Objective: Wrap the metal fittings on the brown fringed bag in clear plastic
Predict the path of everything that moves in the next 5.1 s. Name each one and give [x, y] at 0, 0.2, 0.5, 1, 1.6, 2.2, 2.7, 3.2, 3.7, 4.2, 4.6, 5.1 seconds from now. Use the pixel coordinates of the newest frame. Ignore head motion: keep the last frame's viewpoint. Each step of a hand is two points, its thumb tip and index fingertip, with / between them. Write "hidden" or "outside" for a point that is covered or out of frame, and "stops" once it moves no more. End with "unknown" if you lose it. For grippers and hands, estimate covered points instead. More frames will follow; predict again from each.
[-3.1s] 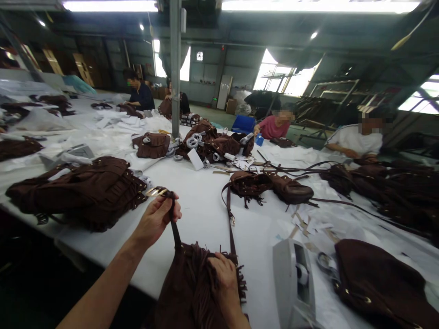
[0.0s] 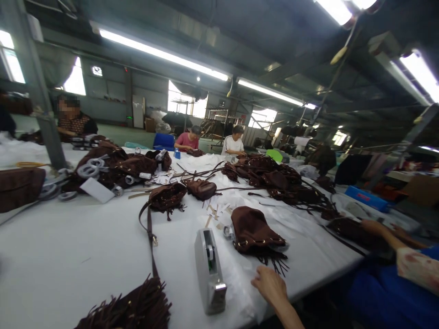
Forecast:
clear plastic sleeve: hidden [254, 262] [207, 252] [133, 310] [131, 311] [143, 297] [149, 289] [144, 293] [134, 303] [128, 307] [120, 310] [120, 300]
right hand: [256, 278]/[255, 277] [245, 256]/[248, 262] [195, 263]/[196, 262] [126, 312]/[128, 310] outside [130, 305]/[131, 309] [140, 295]/[138, 301] [136, 296]/[133, 304] [125, 304]/[122, 317] [116, 316]/[114, 311] [115, 317]/[112, 316] [110, 313]/[108, 309]

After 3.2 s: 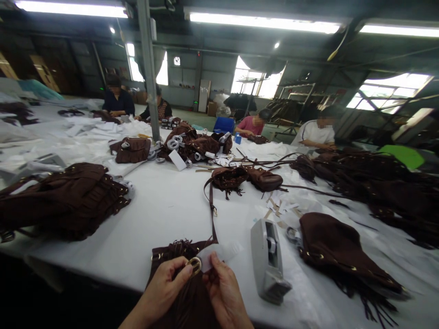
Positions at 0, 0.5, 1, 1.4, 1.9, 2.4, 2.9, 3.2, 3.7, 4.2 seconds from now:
brown fringed bag: [189, 297] [187, 297] [189, 297] [189, 296] [190, 294] [193, 269] [180, 272] [174, 280] [171, 280] [167, 273]
clear plastic sleeve: [218, 255] [211, 258] [206, 258] [203, 257] [202, 250] [206, 210] [200, 194] [195, 200] [172, 221] [171, 222]
left hand: [193, 264]/[189, 278] [195, 263]/[192, 278] [197, 262]/[191, 268] [186, 272]/[193, 268] [191, 261]/[194, 249] [186, 232]/[185, 240] [184, 214]/[182, 224] [169, 236]/[171, 242] [158, 232]/[166, 232] [162, 234]/[167, 236]
right hand: [213, 254]/[208, 258] [206, 256]/[202, 263] [200, 260]/[197, 255] [201, 260]/[196, 257] [198, 255]/[194, 252] [198, 214]/[197, 219] [183, 210]/[184, 214] [182, 209]/[183, 212] [164, 221]/[165, 229] [164, 223]/[167, 231]

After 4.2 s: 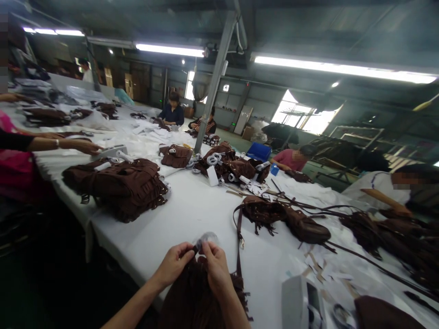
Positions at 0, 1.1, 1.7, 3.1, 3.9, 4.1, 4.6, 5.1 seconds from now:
brown fringed bag: [195, 297] [189, 301] [203, 294] [200, 293] [203, 306] [205, 307] [211, 307] [209, 307]
clear plastic sleeve: [207, 241] [200, 244] [198, 247] [213, 247] [213, 257] [214, 259] [224, 259] [219, 272]
left hand: [197, 251]/[199, 254] [182, 263]/[184, 259] [185, 263]/[187, 260] [178, 268]/[183, 265] [176, 270]/[180, 267] [176, 267]/[180, 263] [225, 256]/[219, 270] [224, 265]/[219, 272]
right hand: [202, 240]/[201, 249] [192, 255]/[188, 259] [192, 268]/[186, 267] [223, 237]/[224, 233] [243, 244]/[238, 244] [245, 247]/[239, 246] [242, 250]/[240, 242] [232, 275]/[224, 270]

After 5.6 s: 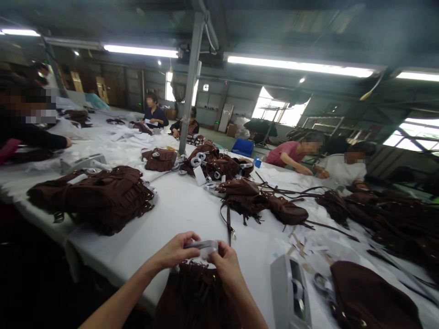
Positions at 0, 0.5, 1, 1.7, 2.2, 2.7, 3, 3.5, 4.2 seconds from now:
brown fringed bag: [195, 297] [188, 282] [180, 269] [188, 292] [191, 295] stops
clear plastic sleeve: [202, 247] [202, 237] [192, 247] [186, 249] [189, 254] [188, 246] [189, 247] [195, 246] [193, 251]
left hand: [199, 252]/[200, 246] [199, 244]/[202, 229] [194, 233]/[196, 228] [194, 241]/[190, 249] [192, 237]/[193, 253] [188, 235]/[190, 245] [189, 236]/[191, 245] [195, 243]/[198, 246] [196, 246]/[193, 256]

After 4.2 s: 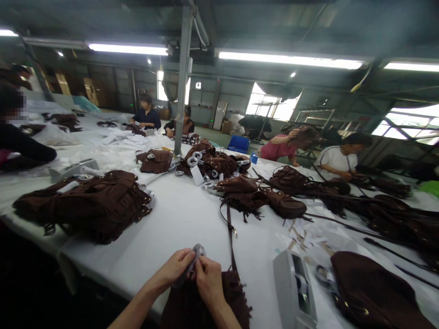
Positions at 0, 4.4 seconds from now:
right hand: [197, 256]/[193, 270] [322, 242]/[322, 245]

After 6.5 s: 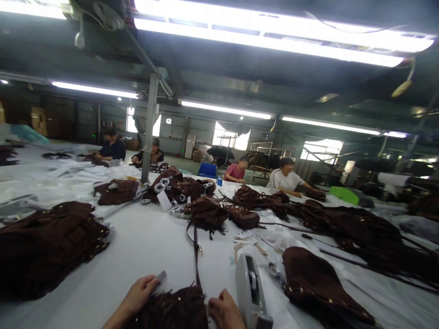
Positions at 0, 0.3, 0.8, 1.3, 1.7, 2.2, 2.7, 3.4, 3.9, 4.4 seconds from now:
brown fringed bag: [170, 311] [166, 324] outside [156, 328] [166, 306] [186, 295] [162, 315] [168, 296] [193, 290] outside
clear plastic sleeve: [160, 277] [159, 280] [150, 274] [152, 270] [159, 273] [162, 267] [166, 272] [168, 272] [168, 273] [159, 270]
brown paper strip: [207, 311] [207, 298] [169, 283] [163, 276] [162, 279] [160, 258] [162, 261] [163, 267] [164, 269] [160, 273]
left hand: [162, 277]/[158, 288] [161, 275]/[157, 286] [149, 267]/[152, 274] [150, 267]/[154, 275] [158, 270]/[159, 279] [161, 266]/[161, 276] [164, 271]/[162, 284] [167, 270]/[169, 272] [168, 272]/[165, 280] [161, 264]/[157, 274]
right hand: [215, 308]/[210, 308] [212, 303]/[208, 300] [181, 287]/[179, 292] [172, 285]/[167, 291] [164, 276]/[162, 289] [162, 264]/[159, 272] [165, 273]/[162, 280] [167, 273]/[162, 280] [169, 271]/[163, 284] [170, 282]/[167, 275]

